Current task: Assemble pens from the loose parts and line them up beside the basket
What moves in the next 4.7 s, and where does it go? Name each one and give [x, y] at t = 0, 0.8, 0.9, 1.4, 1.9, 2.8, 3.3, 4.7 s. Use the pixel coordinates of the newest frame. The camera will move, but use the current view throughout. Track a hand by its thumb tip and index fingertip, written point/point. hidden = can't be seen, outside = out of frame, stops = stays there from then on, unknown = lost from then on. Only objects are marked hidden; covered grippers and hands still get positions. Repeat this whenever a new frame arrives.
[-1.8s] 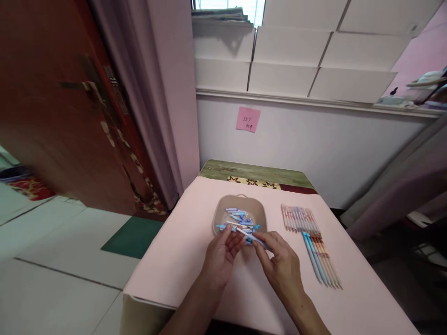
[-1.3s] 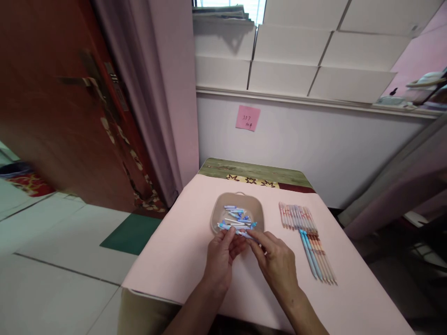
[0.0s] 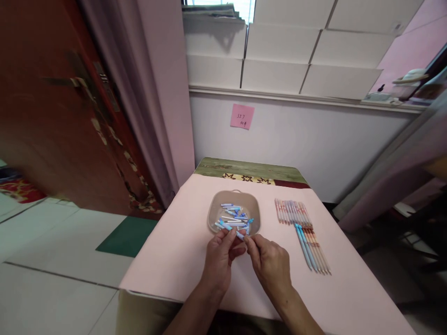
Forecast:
light blue pen: [239, 234] [232, 232] [233, 231] [234, 233] [237, 236] [260, 226] [277, 226] [253, 238]
left hand: [238, 230]/[239, 229] [232, 227]/[231, 226] [231, 227]/[230, 226] [233, 230]/[233, 227] [237, 232]/[239, 234] [244, 218]/[244, 216] [255, 217]/[253, 213] [237, 223]/[246, 222]
right hand: [248, 239]/[249, 245] [249, 238]/[248, 246] [246, 240]/[248, 238] [245, 242]/[246, 245] [247, 246]/[244, 241] [261, 241]/[257, 240] [278, 240]/[274, 239] [257, 254]/[255, 251]

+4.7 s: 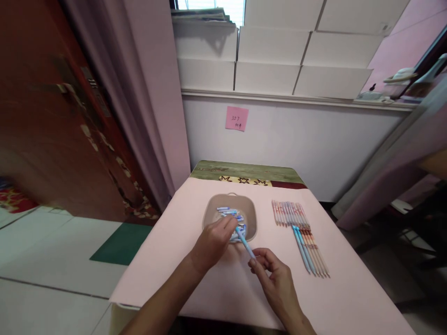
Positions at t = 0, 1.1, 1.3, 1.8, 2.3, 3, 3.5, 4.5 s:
light blue pen: [247, 246] [247, 246] [277, 235] [297, 242] stops
left hand: [232, 229]/[240, 228] [239, 230]/[237, 224] [222, 228]/[219, 222] [195, 246]/[193, 242] [197, 250]/[195, 246] [198, 251]/[195, 244] [207, 241]/[215, 233] [203, 216]/[204, 215]
right hand: [253, 261]/[251, 257] [255, 264]/[252, 263] [282, 254]/[280, 252] [301, 252]/[300, 254] [302, 250]/[301, 253] [259, 237]/[257, 238] [250, 228]/[247, 229] [236, 221]/[234, 220]

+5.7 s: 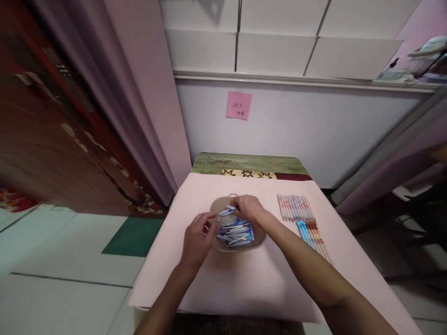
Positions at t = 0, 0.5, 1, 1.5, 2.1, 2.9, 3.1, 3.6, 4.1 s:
short blue pen grip section: [227, 211] [225, 213] [200, 219] [202, 221] [224, 224] [213, 226] [217, 229] [224, 232] [226, 233]
left hand: [217, 223]/[219, 216] [222, 221]/[222, 212] [202, 221]/[204, 218] [204, 224]/[206, 222] [222, 223]/[223, 221] [214, 226]/[213, 226] [215, 228]/[215, 226] [222, 231]/[224, 233] [224, 233]/[227, 233]
right hand: [237, 212]/[236, 209] [231, 211]/[227, 211] [247, 209]/[245, 211] unknown

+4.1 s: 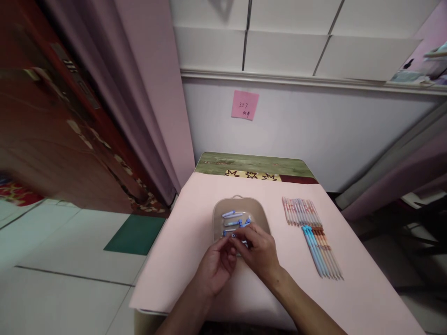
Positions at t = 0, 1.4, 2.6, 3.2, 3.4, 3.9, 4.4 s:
short blue pen grip section: [231, 236] [228, 235] [229, 234] [212, 231] [216, 231] [218, 233] [209, 235]
left hand: [229, 237]/[232, 237] [226, 235]/[228, 234] [226, 236]/[227, 233] [212, 232]/[215, 228] [216, 233]/[220, 229] [215, 233]/[216, 231] [205, 234]/[207, 232]
right hand: [235, 238]/[235, 236] [243, 239]/[239, 237] [253, 235]/[252, 233] [263, 216]/[260, 213] [259, 221]/[254, 218] [260, 214]/[256, 213] [245, 218]/[246, 216]

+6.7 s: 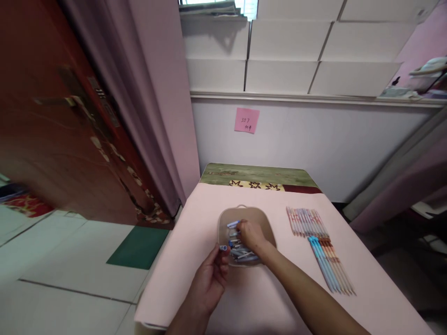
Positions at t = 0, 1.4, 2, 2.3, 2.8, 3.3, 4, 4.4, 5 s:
short blue pen grip section: [223, 248] [232, 250] [230, 250] [238, 251] [243, 255] [222, 253] [225, 256] [221, 258] [226, 258]
left hand: [220, 247]/[222, 247] [229, 249]/[231, 249] [226, 249]/[228, 246] [234, 248]/[237, 248] [241, 252]/[245, 254] [220, 251]/[223, 251] [222, 254]/[224, 256] [219, 255]/[221, 257] [223, 254]/[226, 257]
right hand: [242, 233]/[239, 232] [241, 257]/[237, 254] [254, 269]/[252, 272] [261, 281]/[257, 272] [267, 277]/[254, 258] [278, 245]/[272, 239] [252, 235]/[249, 236] [257, 231]/[254, 232] [258, 261]/[254, 257]

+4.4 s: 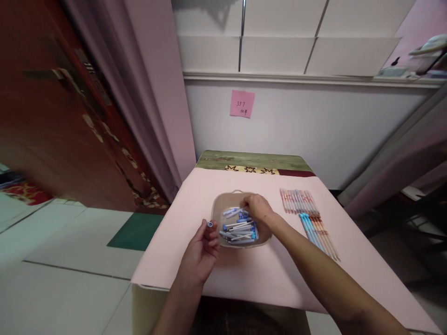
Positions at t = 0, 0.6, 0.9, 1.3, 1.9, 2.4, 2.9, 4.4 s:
right hand: [248, 207]/[245, 208] [247, 233]/[244, 230] [247, 230]/[245, 227] [236, 218]/[233, 217] [253, 218]/[251, 220] [249, 226]/[245, 226] [250, 217]/[248, 217] [251, 218]/[250, 219]

